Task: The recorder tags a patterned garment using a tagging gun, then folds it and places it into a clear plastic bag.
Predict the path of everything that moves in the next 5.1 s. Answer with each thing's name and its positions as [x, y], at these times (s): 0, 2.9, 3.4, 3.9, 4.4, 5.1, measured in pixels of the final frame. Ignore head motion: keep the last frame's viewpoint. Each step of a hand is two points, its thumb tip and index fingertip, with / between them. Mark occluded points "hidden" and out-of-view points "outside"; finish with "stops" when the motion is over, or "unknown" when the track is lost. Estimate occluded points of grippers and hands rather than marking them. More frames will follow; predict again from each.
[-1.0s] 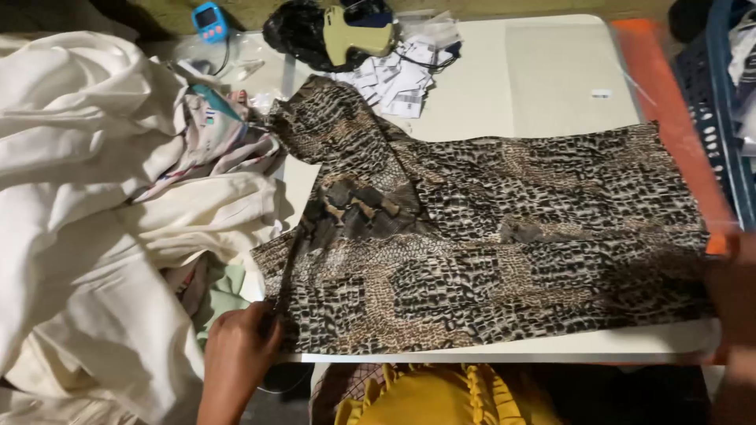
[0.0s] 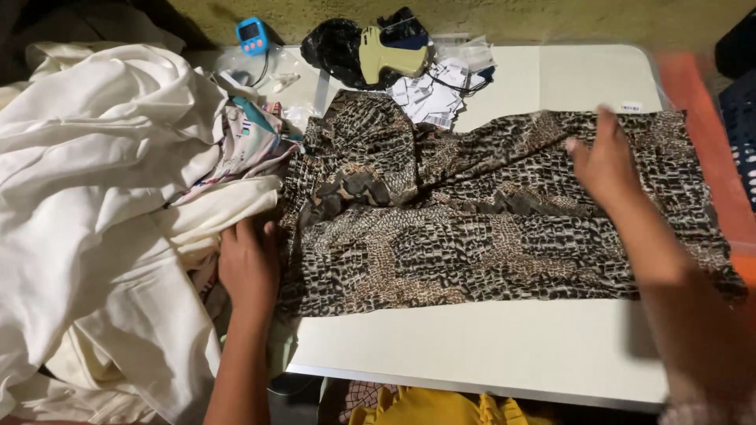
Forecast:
snakeskin-patterned garment: [484, 213] [475, 225] [475, 225] [475, 225] [506, 206] [485, 215]

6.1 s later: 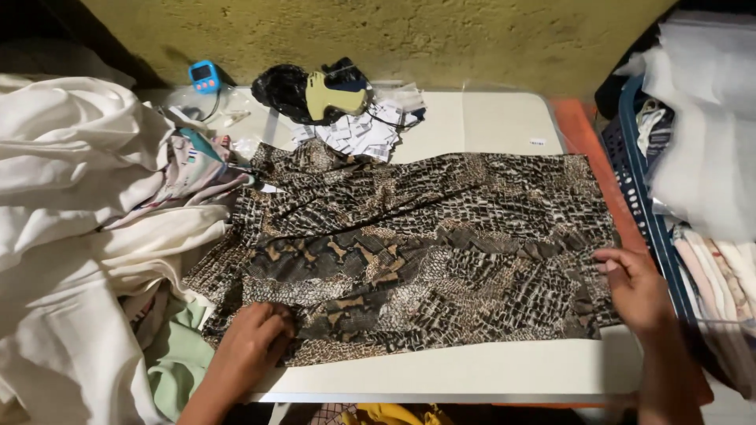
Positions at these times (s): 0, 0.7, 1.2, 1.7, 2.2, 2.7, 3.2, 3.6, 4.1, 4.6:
snakeskin-patterned garment: [425, 248] [429, 250] [431, 253] [431, 248] [434, 256] [437, 269] [433, 270] [441, 274] [441, 249] [444, 289]
left hand: [291, 336]/[289, 329] [257, 360]/[256, 351] [287, 352]/[288, 326] [387, 297]/[391, 266] [391, 323]/[400, 271] [388, 336]/[401, 285] [300, 153]/[286, 144] [288, 151]/[286, 152] [217, 53]/[218, 36] [280, 408]/[273, 405]
right hand: [610, 269]/[599, 256] [594, 274]/[610, 254] [568, 274]/[569, 247] [450, 276]/[455, 246] [456, 286]/[463, 251] [529, 300]/[555, 251] [569, 190]/[571, 178] [574, 180]/[565, 171] [642, 167]/[640, 163] [624, 292]/[625, 284]

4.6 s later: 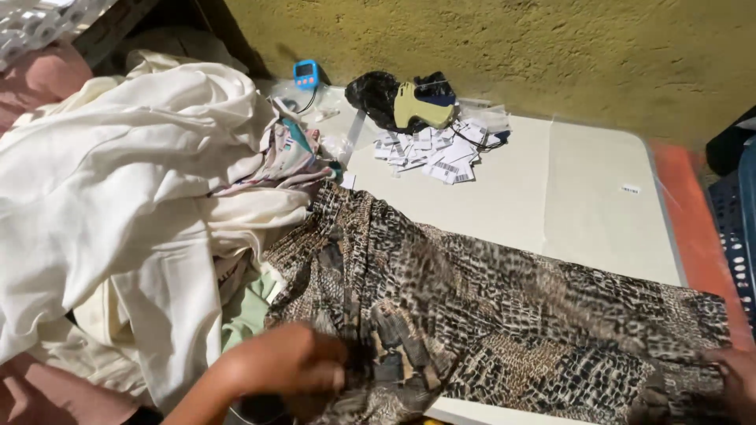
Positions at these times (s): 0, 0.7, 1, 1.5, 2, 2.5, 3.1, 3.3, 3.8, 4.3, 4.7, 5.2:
snakeskin-patterned garment: [490, 313] [491, 318] [490, 304] [488, 315] [480, 309] [494, 305] [501, 308] [504, 306] [500, 322] [526, 297] [493, 293] [484, 299]
left hand: [338, 381]/[330, 378] [309, 188]/[319, 168] [289, 182]/[286, 181] [347, 233]/[365, 216] [332, 219]/[336, 217] [338, 218]/[345, 208] [345, 409]/[321, 392] [350, 403]/[341, 388] [363, 335]/[362, 349] [435, 278]/[442, 278] [367, 219]/[371, 220] [335, 219]/[348, 215]
right hand: [700, 361]/[703, 352] [608, 302]/[642, 283] [607, 301]/[650, 283] [641, 289]/[668, 280] [696, 294]/[700, 291] [556, 309]/[554, 281] [384, 305]/[389, 271] [384, 300]/[390, 268] outside/[402, 358] [476, 319]/[479, 292] [470, 307]/[487, 287] [492, 311]/[497, 301]

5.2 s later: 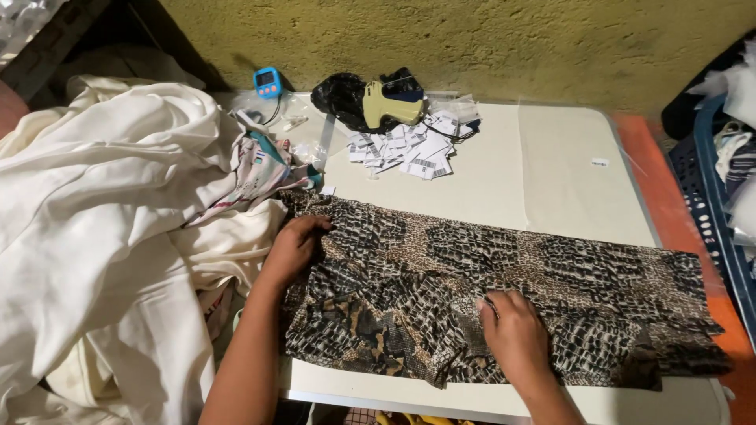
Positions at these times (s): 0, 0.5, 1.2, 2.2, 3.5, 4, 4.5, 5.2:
snakeskin-patterned garment: [478, 295] [476, 304] [460, 300] [458, 297] [460, 290] [411, 290] [410, 290] [422, 289]
left hand: [316, 234]/[329, 227] [313, 241]/[325, 220] [325, 209]/[318, 203] [446, 268]/[451, 239] [577, 318]/[576, 291] [418, 214]/[440, 223] [440, 227]/[432, 231] [519, 324]/[496, 275]
right hand: [487, 305]/[490, 295] [605, 275]/[609, 274] [650, 255]/[651, 245] [659, 289]/[685, 313] [651, 267]/[672, 244] [452, 276]/[472, 221] [522, 287]/[544, 280] [559, 301]/[545, 272]

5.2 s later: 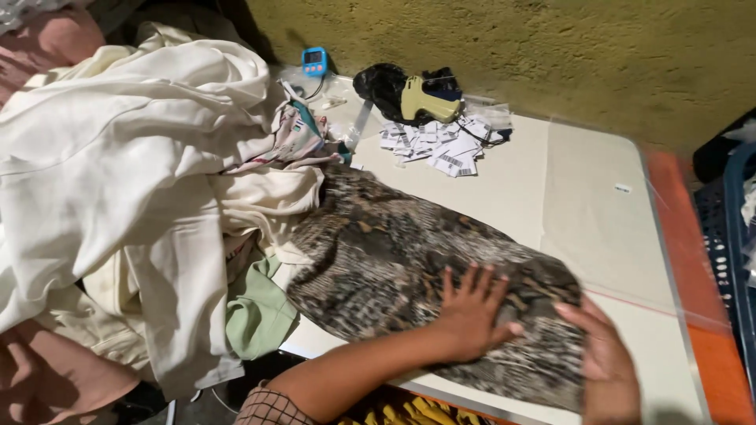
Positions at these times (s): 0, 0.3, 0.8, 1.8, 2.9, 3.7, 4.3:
snakeskin-patterned garment: [431, 277] [499, 297] [508, 299] [490, 296] [475, 298] [464, 294] [463, 289]
left hand: [521, 324]/[506, 277] [501, 355]/[504, 305] [366, 252]/[360, 256] [359, 296]/[347, 289] [451, 328]/[453, 303] [458, 354]/[464, 332] [453, 346]/[461, 328]
right hand: [563, 313]/[555, 284] [620, 351]/[618, 322] [405, 339]/[402, 312] [428, 286]/[429, 279] [584, 324]/[614, 311] [491, 268]/[476, 233] [488, 263]/[481, 239]

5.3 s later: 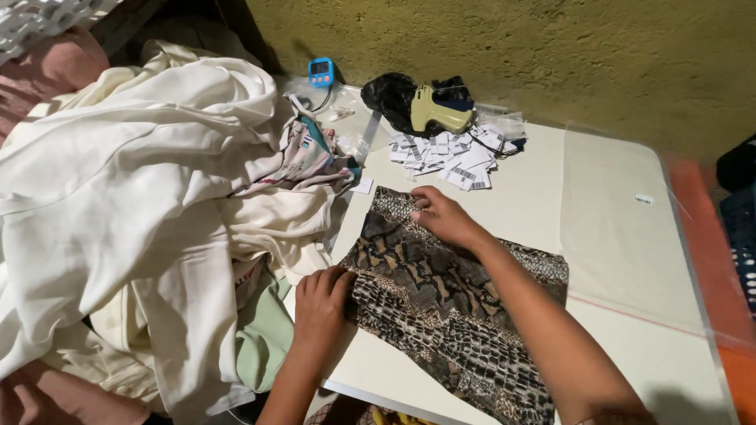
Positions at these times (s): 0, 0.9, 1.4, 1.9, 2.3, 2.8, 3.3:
snakeskin-patterned garment: [446, 295] [443, 289] [449, 291] [451, 275] [444, 250] [568, 222] [535, 301]
left hand: [352, 297]/[351, 271] [509, 387]/[525, 359] [506, 381]/[512, 363] [505, 330]/[503, 311] [454, 269]/[467, 236] [515, 167]/[512, 122] [501, 208]/[490, 208]
right hand: [411, 214]/[411, 192] [537, 349]/[569, 319] [556, 388]/[531, 353] [531, 341]/[528, 326] [537, 288]/[533, 264] [684, 178]/[708, 149] [592, 214]/[598, 217]

